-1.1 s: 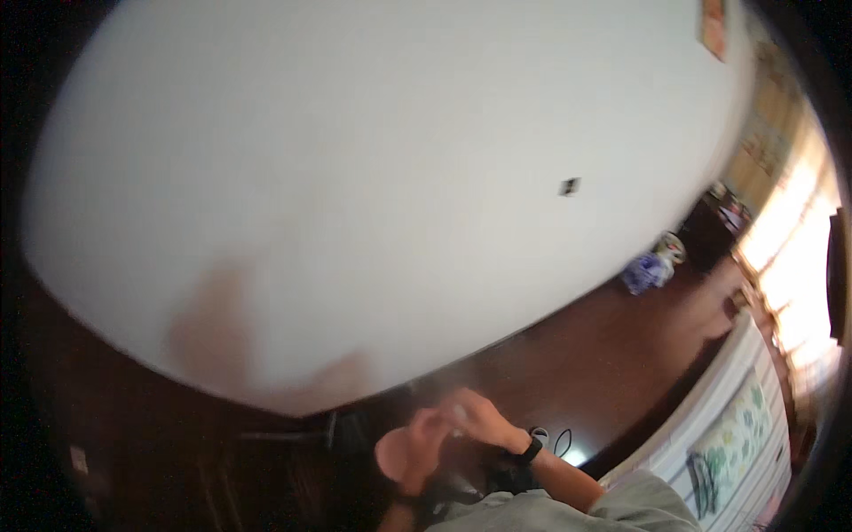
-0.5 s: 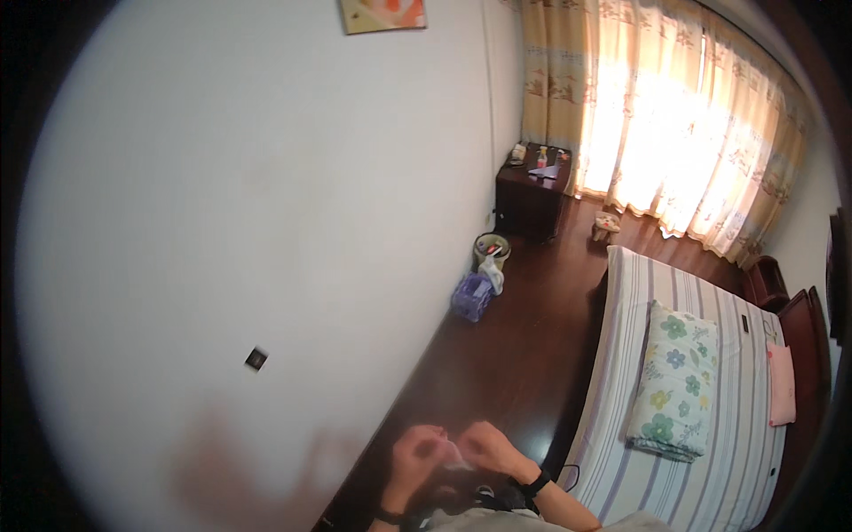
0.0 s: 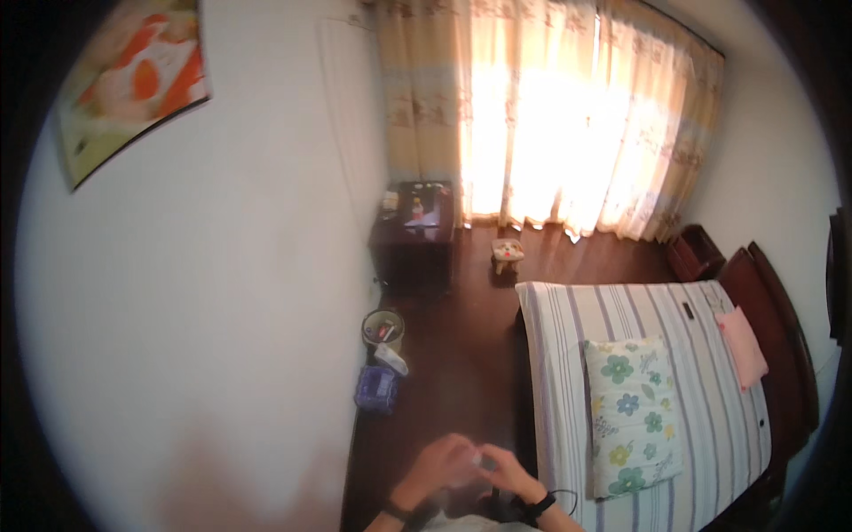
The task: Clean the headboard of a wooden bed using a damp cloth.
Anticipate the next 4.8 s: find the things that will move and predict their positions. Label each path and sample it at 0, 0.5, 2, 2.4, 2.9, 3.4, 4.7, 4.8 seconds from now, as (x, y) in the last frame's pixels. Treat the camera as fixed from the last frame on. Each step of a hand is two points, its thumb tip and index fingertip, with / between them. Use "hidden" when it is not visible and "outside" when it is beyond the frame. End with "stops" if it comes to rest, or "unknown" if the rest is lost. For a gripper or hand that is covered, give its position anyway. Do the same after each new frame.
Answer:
small pale pink cloth: (475, 460) (501, 299) (559, 182) (583, 185) (604, 194) (637, 198) (689, 215) (691, 216)
left hand: (471, 447)/(468, 440) (498, 285)/(496, 286) (557, 175)/(560, 176) (584, 179)/(586, 182) (604, 165)/(611, 169) (623, 173)/(625, 175) (681, 194)/(684, 195) (686, 198)/(688, 200)
right hand: (473, 466)/(472, 448) (505, 305)/(502, 301) (568, 189)/(566, 185) (585, 192)/(586, 192) (604, 194)/(606, 197) (641, 199)/(642, 201) (691, 217)/(693, 218) (693, 218)/(695, 220)

